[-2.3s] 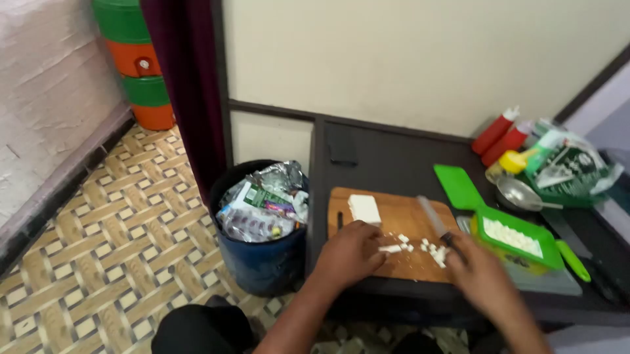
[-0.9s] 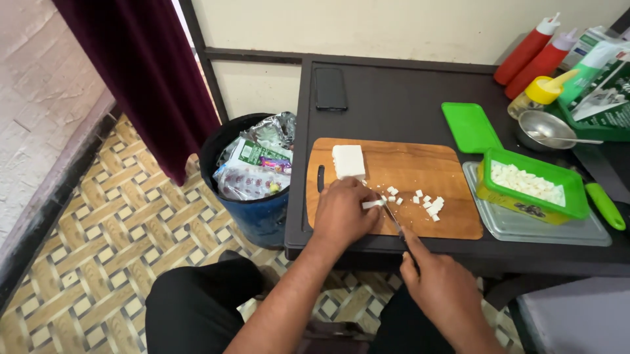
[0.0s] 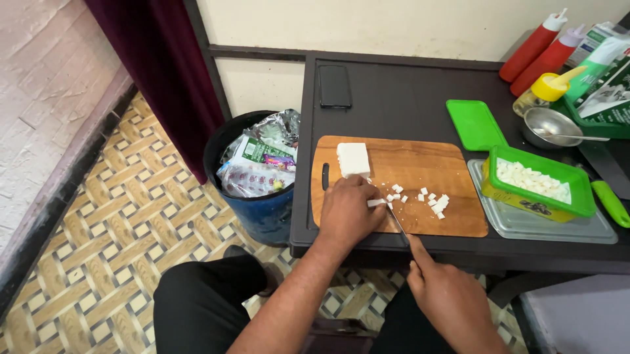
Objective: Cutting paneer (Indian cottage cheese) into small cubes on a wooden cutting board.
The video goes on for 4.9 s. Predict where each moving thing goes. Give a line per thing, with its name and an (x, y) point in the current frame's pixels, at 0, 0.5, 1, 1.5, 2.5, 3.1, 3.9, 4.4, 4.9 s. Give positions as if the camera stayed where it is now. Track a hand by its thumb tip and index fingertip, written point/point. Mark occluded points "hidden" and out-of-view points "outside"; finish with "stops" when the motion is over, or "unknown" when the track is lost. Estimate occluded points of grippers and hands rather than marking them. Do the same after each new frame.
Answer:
black-handled knife: (406, 238) (401, 231) (399, 233) (400, 229) (397, 230) (403, 241) (403, 242) (463, 189) (461, 177)
left hand: (381, 206)/(376, 198) (379, 207)/(374, 199) (378, 208)/(376, 199) (379, 209)/(374, 200) (376, 209)/(373, 201) (373, 207)/(368, 199) (366, 202)/(367, 196) (377, 207)/(380, 193) (376, 208)/(376, 198)
right hand: (412, 268)/(411, 235) (406, 258)/(407, 229) (405, 262)/(407, 232) (406, 258)/(405, 223) (405, 262)/(403, 227) (412, 273)/(408, 239) (413, 275)/(409, 239) (470, 206)/(469, 183) (423, 213)/(432, 193)

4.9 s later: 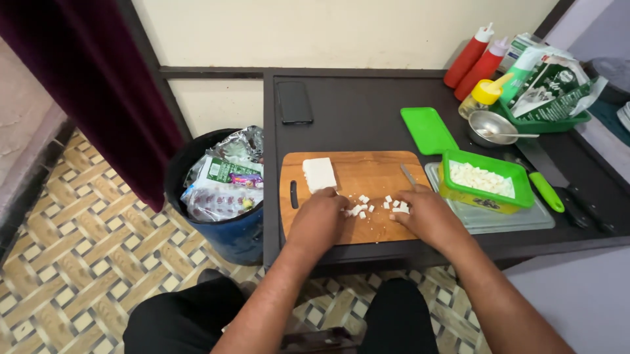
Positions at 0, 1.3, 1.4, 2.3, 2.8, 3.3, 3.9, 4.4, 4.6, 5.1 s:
bunch of paneer cubes: (399, 206) (415, 198) (430, 184) (454, 187) (460, 191) hidden hidden hidden hidden hidden
bunch of paneer cubes: (360, 208) (360, 208) (360, 208) (360, 208) (360, 208) (360, 208) (370, 210) (386, 215) (384, 215) (395, 215)
left hand: (348, 217)/(347, 208) (399, 161)/(398, 157) (411, 147)/(412, 145) (387, 165)/(388, 154) (361, 189)/(361, 180) (360, 218)/(358, 206) (349, 212)/(348, 208) (344, 214)/(344, 211) (344, 213)/(344, 208) (366, 200)/(360, 195)
right hand: (392, 217)/(397, 197) (405, 212)/(402, 204) (417, 199)/(416, 191) (451, 198)/(444, 185) (458, 203)/(456, 193) (388, 202)/(380, 185) (361, 218)/(357, 206) (385, 220)/(375, 210) (386, 224)/(379, 213) (400, 212)/(396, 205)

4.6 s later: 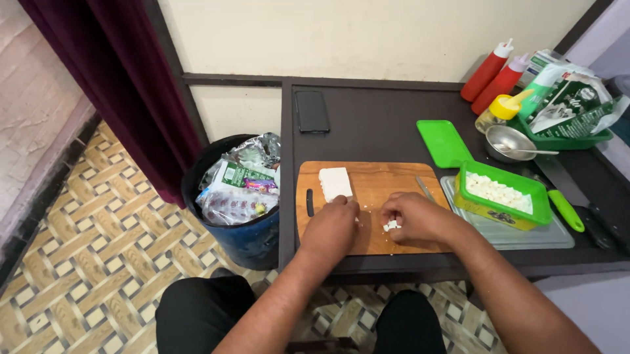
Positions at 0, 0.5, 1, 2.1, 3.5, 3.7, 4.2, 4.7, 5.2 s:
bunch of paneer cubes: (392, 225) (404, 225) (404, 209) hidden hidden hidden hidden hidden hidden
left hand: (352, 221)/(352, 216) (375, 210)/(369, 205) (381, 195)/(377, 194) (515, 163)/(514, 161) (414, 222)/(403, 216) (405, 221)/(401, 215) (412, 215)/(409, 205) (503, 169)/(501, 162) (382, 211)/(386, 206)
right hand: (393, 235)/(387, 223) (408, 223)/(405, 216) (408, 212)/(407, 204) (555, 178)/(546, 170) (549, 206)/(566, 202) (447, 227)/(449, 209) (419, 231)/(421, 222) (564, 193)/(565, 189) (410, 233)/(408, 216)

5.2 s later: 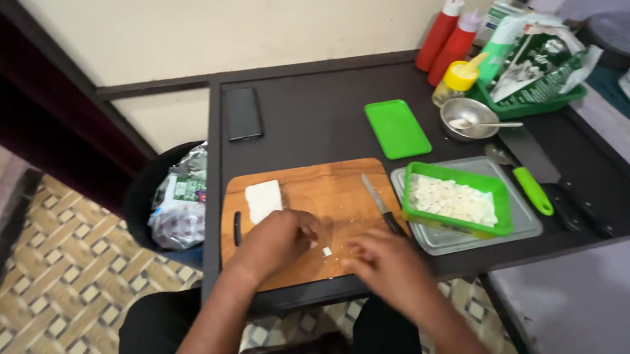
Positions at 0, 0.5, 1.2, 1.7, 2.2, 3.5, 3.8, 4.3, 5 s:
black-handled knife: (385, 210) (385, 210) (385, 210) (385, 210) (385, 210) (379, 202) (345, 217) (311, 224) (303, 222)
white paneer block: (264, 200) (264, 200) (264, 200) (264, 200) (264, 200) (273, 204) (275, 209) (264, 210) (255, 216)
green and yellow plastic tub: (456, 202) (456, 202) (446, 190) (451, 193) (449, 205) stops
left hand: (310, 246)/(316, 237) (346, 207)/(339, 198) (409, 211)/(413, 186) (404, 211)/(413, 189) (361, 196)/(364, 175) (291, 224)/(260, 178) (272, 238)/(284, 183) (276, 229)/(261, 194) (271, 228)/(263, 200)
right hand: (347, 265)/(346, 243) (348, 254)/(353, 250) (447, 206)/(444, 185) (467, 201)/(460, 190) (445, 190)/(440, 181) (372, 234)/(380, 208) (339, 249)/(350, 222) (304, 255)/(308, 225) (298, 253)/(299, 221)

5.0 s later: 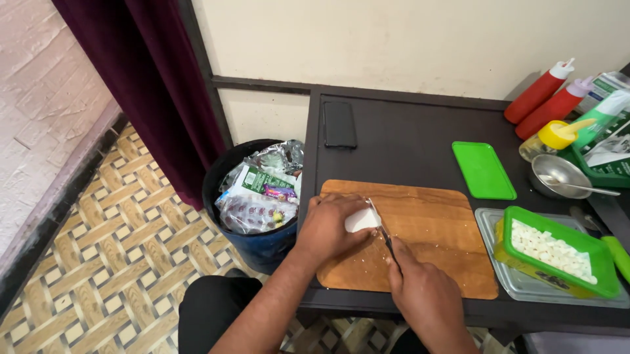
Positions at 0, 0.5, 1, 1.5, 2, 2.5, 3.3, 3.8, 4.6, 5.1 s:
black-handled knife: (385, 237) (381, 238) (409, 255) (427, 265) (449, 273) (421, 272) (423, 285) (418, 270) (426, 294) (424, 289)
paneer slice: hidden hidden (395, 231) (414, 248) (420, 241) (423, 246) (418, 244) (419, 245) (424, 249) (432, 251)
left hand: (370, 234)/(366, 206) (366, 236)/(363, 208) (370, 233)/(370, 204) (401, 250)/(421, 245) (408, 263)/(412, 229) (412, 260)/(408, 241) (409, 260)/(403, 241) (409, 260)/(403, 240) (404, 255)/(402, 242) (405, 242)/(404, 221)
right hand: (392, 265)/(395, 235) (384, 266)/(391, 245) (416, 287)/(419, 260) (454, 296)/(438, 263) (460, 301)/(467, 279) (433, 303)/(438, 269) (438, 322)/(437, 284) (428, 299)/(431, 268) (444, 341)/(444, 305) (446, 339)/(448, 303)

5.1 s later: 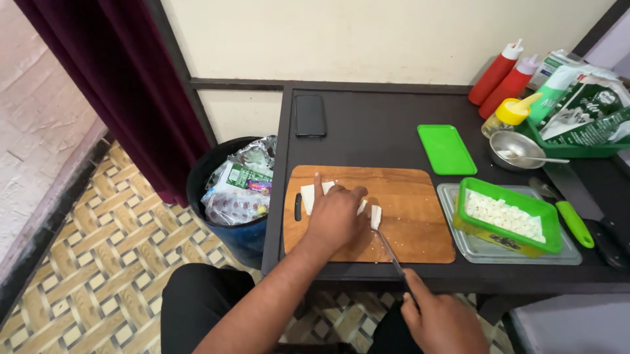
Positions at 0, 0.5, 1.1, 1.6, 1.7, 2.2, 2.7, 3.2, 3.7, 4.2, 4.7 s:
black-handled knife: (395, 261) (385, 257) (385, 259) (379, 263) (381, 268) (373, 261) (375, 258) (371, 267) (366, 262) (372, 269) (366, 267)
thin paneer strip: (361, 206) (360, 204) (351, 229) (349, 230) (347, 231) stops
left hand: (365, 214)/(363, 195) (358, 212)/(358, 192) (354, 234)/(352, 226) (352, 233)/(350, 227) (352, 233)/(350, 227) (347, 235)/(345, 228) (345, 235)/(343, 228) (342, 235)/(341, 228) stops
right hand: (408, 300)/(410, 268) (392, 290)/(394, 259) (392, 288)/(394, 254) (386, 294)/(389, 264) (392, 298)/(391, 265) (379, 288)/(382, 257) (384, 290)/(386, 261) (381, 302)/(381, 267) (371, 293)/(373, 260) (378, 300)/(380, 269) (371, 298)/(375, 267)

